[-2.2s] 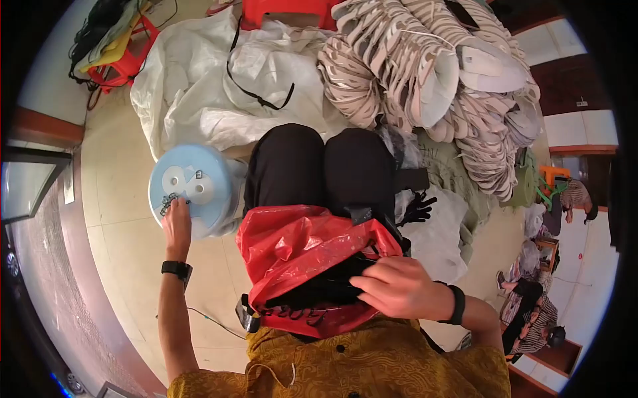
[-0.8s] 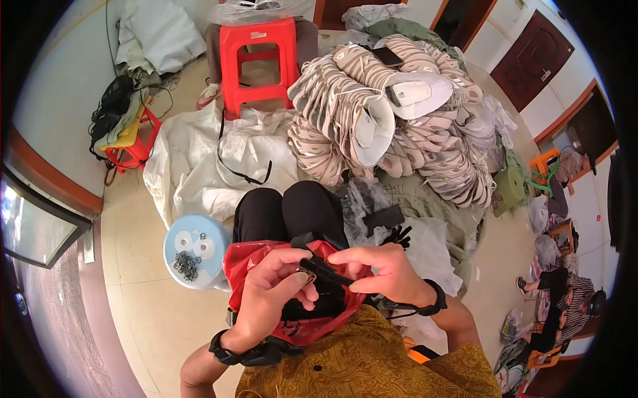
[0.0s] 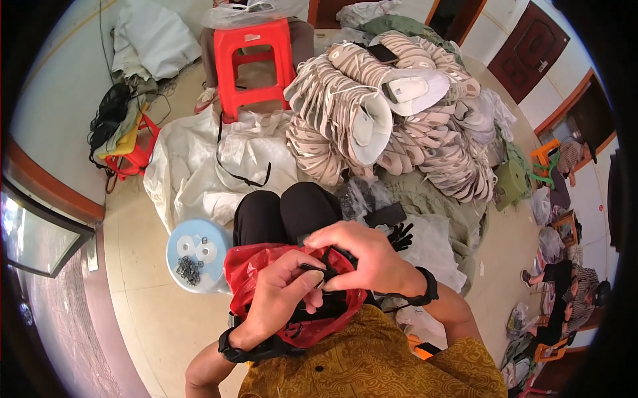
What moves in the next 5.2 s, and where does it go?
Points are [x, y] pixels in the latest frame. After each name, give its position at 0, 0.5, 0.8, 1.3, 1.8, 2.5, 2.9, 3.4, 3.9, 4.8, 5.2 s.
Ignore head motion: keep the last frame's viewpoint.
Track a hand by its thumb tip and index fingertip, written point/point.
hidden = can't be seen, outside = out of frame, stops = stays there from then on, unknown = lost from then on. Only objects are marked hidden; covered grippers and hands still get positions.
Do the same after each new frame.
short black strap: [323, 271] [334, 260] [331, 261] [327, 261] [335, 262] [330, 242] [309, 246] [319, 254] [324, 260] [309, 272] [335, 263]
small metal buckle: [321, 282] [320, 268] [322, 267] [316, 257] [321, 262] hidden hidden hidden [309, 263] [321, 263] [326, 263]
left hand: [316, 273]/[320, 267] [312, 269]/[317, 260] [312, 264]/[316, 251] [312, 255]/[315, 248] [316, 262]/[318, 253] [315, 244]/[316, 237] [297, 244]/[301, 239] [302, 255]/[309, 245] [301, 260]/[307, 252] [298, 263]/[304, 258] [317, 264]/[321, 248]
right hand: [327, 282]/[320, 246] [338, 267]/[343, 258] [339, 269]/[334, 261] [333, 270]/[324, 259] [346, 268]/[338, 258] [346, 248]/[324, 227] [323, 251]/[297, 238] [329, 265]/[306, 247] [337, 271]/[310, 249] [332, 280]/[305, 262] [342, 272]/[323, 252]

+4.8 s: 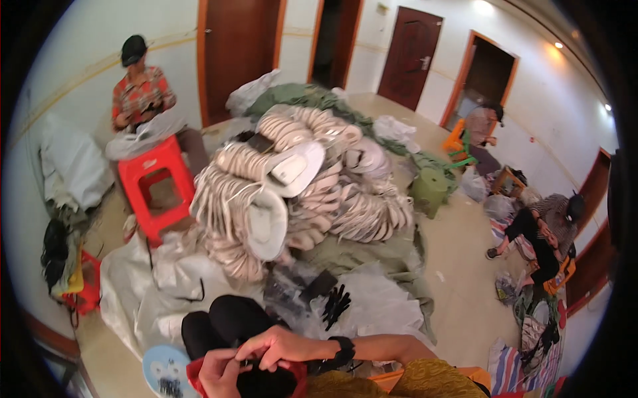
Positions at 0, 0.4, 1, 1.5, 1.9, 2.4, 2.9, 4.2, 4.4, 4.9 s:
short black strap: [246, 363] [262, 351] [258, 359] [256, 356] [245, 356] [244, 361] hidden [271, 375] stops
left hand: [235, 359]/[237, 354] [247, 356]/[244, 344] [252, 365]/[245, 348] [254, 363]/[254, 348] [242, 362]/[240, 349] [255, 367]/[246, 352] [254, 359]/[243, 347] [275, 379]/[263, 372] stops
right hand: [267, 364]/[241, 356] [273, 355]/[251, 346] [268, 363]/[250, 353] [263, 362]/[235, 334] [256, 364]/[236, 349] [257, 361]/[258, 362] [248, 368]/[241, 348] [276, 385]/[289, 369] [280, 388]/[290, 372] [276, 384]/[286, 369]

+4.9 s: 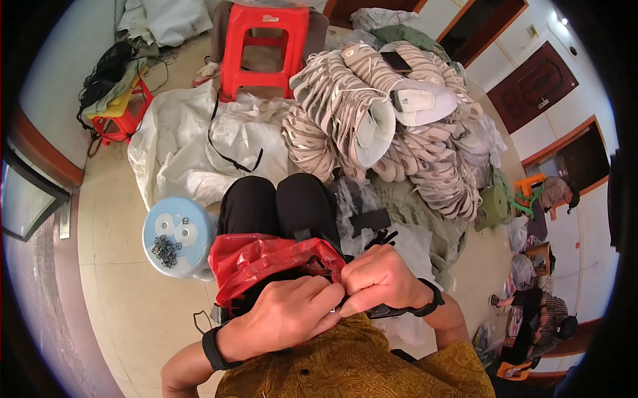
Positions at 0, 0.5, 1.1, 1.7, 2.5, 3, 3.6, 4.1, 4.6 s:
short black strap: [341, 302] [338, 311] [320, 311] [336, 314] [331, 315] [331, 296] [335, 297] stops
small metal buckle: hidden [325, 318] [310, 310] [313, 313] [316, 317] [321, 293] hidden hidden hidden
left hand: [340, 308]/[336, 296] [340, 320]/[334, 303] [328, 327]/[324, 302] [334, 320]/[333, 302] [332, 324]/[330, 307] [320, 304]/[328, 280] [317, 299]/[329, 286] [318, 297]/[329, 286] [323, 295]/[331, 286]
right hand: [343, 311]/[362, 296] [343, 325]/[361, 307] [331, 333]/[352, 313] [338, 333]/[362, 307] [340, 333]/[365, 308] [339, 313]/[346, 294] stops

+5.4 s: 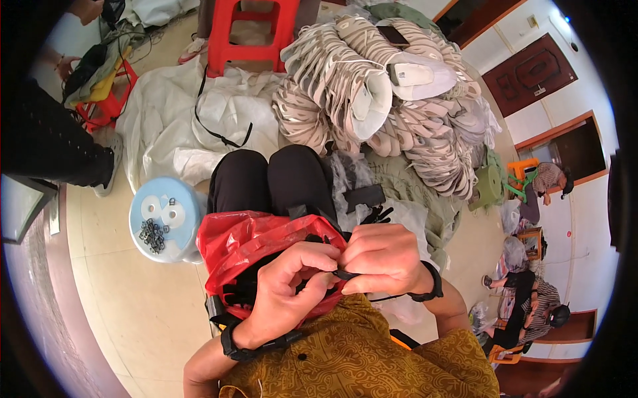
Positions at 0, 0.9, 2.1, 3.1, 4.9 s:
short black strap: [344, 275] [335, 265] [342, 262] [331, 262] [338, 256]
left hand: [328, 275]/[332, 267] [322, 273]/[319, 255] [319, 266]/[318, 258] [318, 264]/[309, 249] [302, 266]/[315, 249]
right hand: [343, 294]/[351, 271] [343, 276]/[346, 261] [341, 276]/[347, 259] [336, 279]/[344, 260] [339, 268]/[343, 256]

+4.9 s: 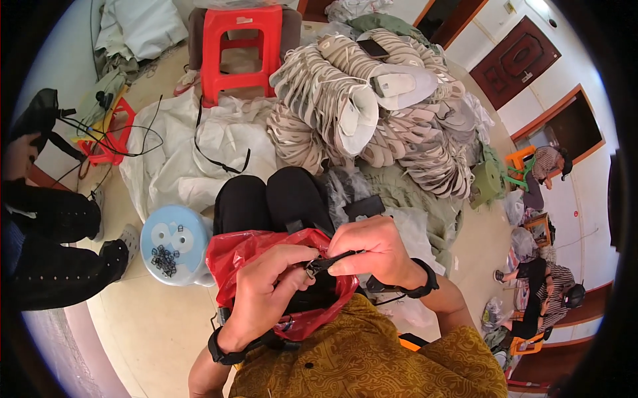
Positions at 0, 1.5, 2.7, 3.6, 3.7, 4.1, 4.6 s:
short black strap: [332, 261] [332, 265] [318, 262] [295, 281] [302, 281] [316, 251] [312, 263]
small metal buckle: [313, 268] [313, 277] [307, 266] [293, 278] [298, 272] [319, 251] [313, 264]
left hand: [301, 273]/[311, 256] [303, 279]/[308, 268] [296, 275]/[298, 264] [289, 277]/[287, 269] [294, 278]/[293, 268] [309, 260]/[307, 239] [310, 269]/[303, 253]
right hand: [333, 272]/[336, 260] [328, 277]/[331, 267] [317, 260]/[323, 254] [301, 281]/[304, 267] [306, 279]/[308, 265] [322, 252]/[322, 241] [319, 261]/[321, 248]

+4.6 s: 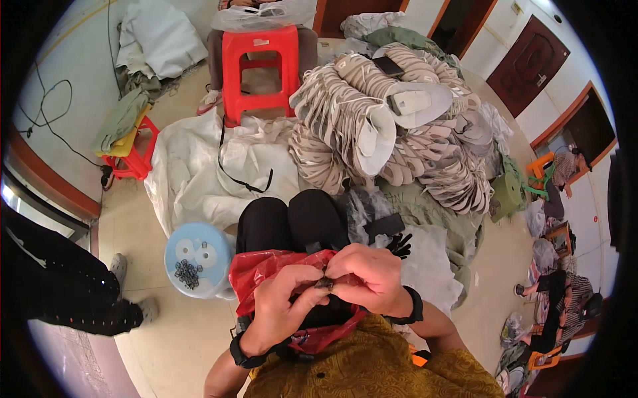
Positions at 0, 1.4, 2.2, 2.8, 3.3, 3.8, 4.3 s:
short black strap: [325, 284] [304, 268] [288, 243] [310, 270] [306, 279] stops
small metal buckle: [326, 285] [315, 273] [302, 247] [314, 269] [311, 278] stops
left hand: [323, 289]/[317, 274] [304, 273]/[315, 252] [301, 255]/[307, 234] [304, 280]/[311, 256] [298, 283]/[305, 268] stops
right hand: [331, 282]/[333, 270] [315, 277]/[327, 263] [313, 261]/[314, 248] [321, 262]/[314, 259] [322, 263]/[316, 269] [317, 279]/[322, 276] [317, 276]/[310, 267]

